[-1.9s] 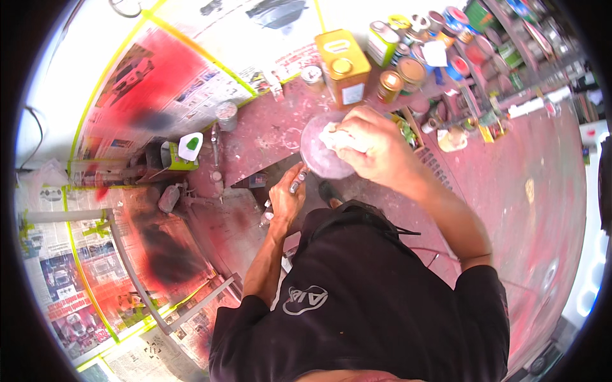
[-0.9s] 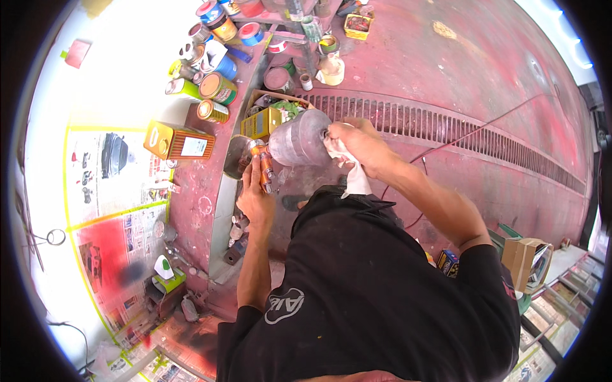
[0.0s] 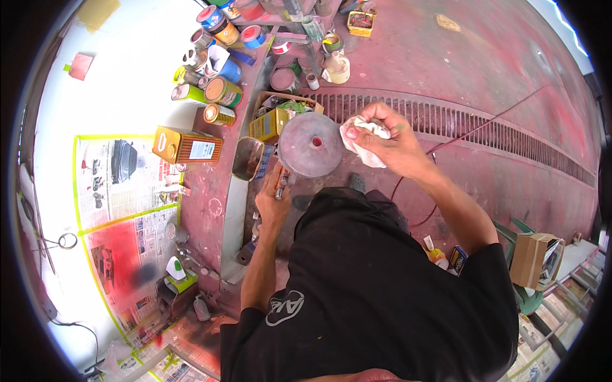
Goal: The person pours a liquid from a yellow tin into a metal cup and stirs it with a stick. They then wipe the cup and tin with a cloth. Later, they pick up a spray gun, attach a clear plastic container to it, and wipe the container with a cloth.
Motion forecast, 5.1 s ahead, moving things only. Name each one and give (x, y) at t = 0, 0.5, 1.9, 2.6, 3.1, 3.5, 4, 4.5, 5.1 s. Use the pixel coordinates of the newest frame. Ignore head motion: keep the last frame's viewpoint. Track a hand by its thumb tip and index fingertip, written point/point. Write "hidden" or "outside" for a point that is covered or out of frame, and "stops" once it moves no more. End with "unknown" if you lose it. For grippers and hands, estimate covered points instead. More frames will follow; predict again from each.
orange spray gun with translucent plastic cup: (301, 153) (306, 158) (309, 147) (309, 150) (301, 145) (304, 155) (275, 154) (248, 125) (249, 83)
white wiping cloth: (363, 139) (354, 147) (365, 146) (350, 152) (338, 149) (335, 145) (372, 144) (394, 169) (322, 109)
left hand: (283, 183)/(279, 161) (284, 184)/(280, 163) (279, 177)/(279, 155) (281, 185)/(282, 161) (278, 180)/(275, 161) (284, 186)/(282, 166) (293, 191)/(291, 177) (280, 150)/(284, 155) (274, 121)/(285, 122)
right hand: (350, 133)/(352, 125) (346, 155)/(342, 147) (342, 143)/(347, 134) (336, 138)/(334, 137) (321, 136)/(322, 132) (320, 150)/(321, 144) (365, 131)/(359, 130) (396, 150)/(392, 147) (320, 112)/(319, 91)

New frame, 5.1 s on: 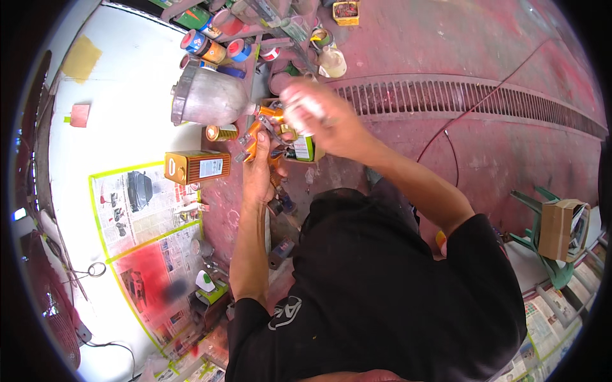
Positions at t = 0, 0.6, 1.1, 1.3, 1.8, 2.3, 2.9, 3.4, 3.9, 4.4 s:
orange spray gun with translucent plastic cup: (230, 101) (201, 91) (189, 107) (200, 93) (186, 105) (201, 130) (201, 99) (234, 100) (249, 186) (244, 200)
white wiping cloth: (301, 112) (262, 104) (248, 116) (237, 98) (269, 84) (278, 101) (215, 110) (249, 129) (237, 177) hidden
left hand: (260, 132)/(274, 130) (237, 117)/(258, 118) (209, 128)/(241, 128) (221, 121)/(255, 123) (210, 137)/(244, 127) (246, 147)/(253, 140) (266, 138)/(265, 129) (279, 145)/(278, 145) (263, 216)/(255, 211) (265, 221)/(253, 212)
right hand: (301, 114)/(294, 95) (261, 104)/(255, 90) (249, 108)/(238, 86) (231, 79)/(240, 86) (246, 70)/(255, 67) (254, 63)/(250, 79) (217, 92)/(222, 79) (244, 105)/(247, 90) (225, 187)/(218, 159) (239, 213)/(216, 176)

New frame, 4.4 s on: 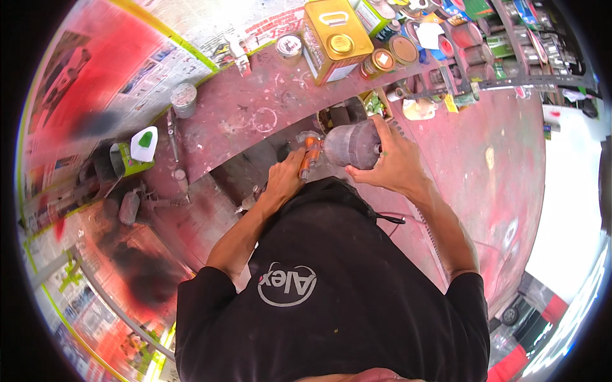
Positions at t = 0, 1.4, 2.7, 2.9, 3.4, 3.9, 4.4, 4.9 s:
orange spray gun with translucent plastic cup: (338, 146) (472, 214) (480, 208) (478, 214) (466, 197) (398, 151) (289, 111) (289, 121)
gray spray gun with paint-speckled metal cup: (181, 109) (181, 109) (181, 109) (181, 109) (181, 109) (181, 109) (188, 109) (236, 102)
left hand: (305, 168)/(303, 147) (457, 236)/(498, 238) (489, 236)/(507, 217) (483, 249)/(509, 239) (466, 234)/(502, 220) (336, 131)/(300, 91) (186, 143)/(178, 138) (232, 137)/(236, 136)
right hand: (351, 169)/(376, 114) (432, 220)/(489, 183) (448, 206)/(472, 194) (440, 206)/(465, 190) (426, 197)/(451, 174) (376, 178)/(393, 140) (278, 141)/(288, 92) (276, 153)/(295, 86)

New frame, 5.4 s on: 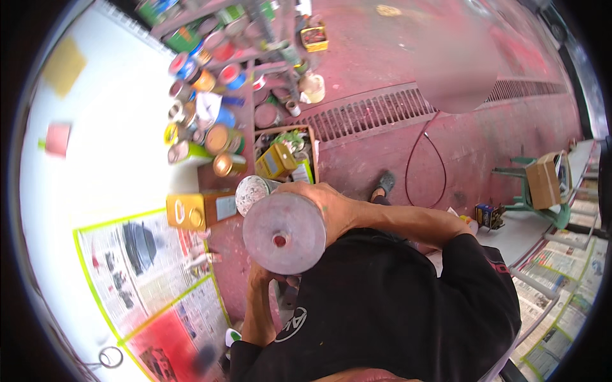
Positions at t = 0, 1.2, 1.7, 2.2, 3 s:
orange spray gun with translucent plastic cup: (286, 229) outside outside outside outside
white wiping cloth: hidden (494, 23) outside outside outside
gray spray gun with paint-speckled metal cup: (252, 195) (452, 10) outside outside outside
left hand: (276, 236)/(277, 229) (434, 35)/(431, 38) (459, 0)/(457, 2) outside outside
right hand: (308, 253)/(276, 193) (472, 4)/outside outside outside outside

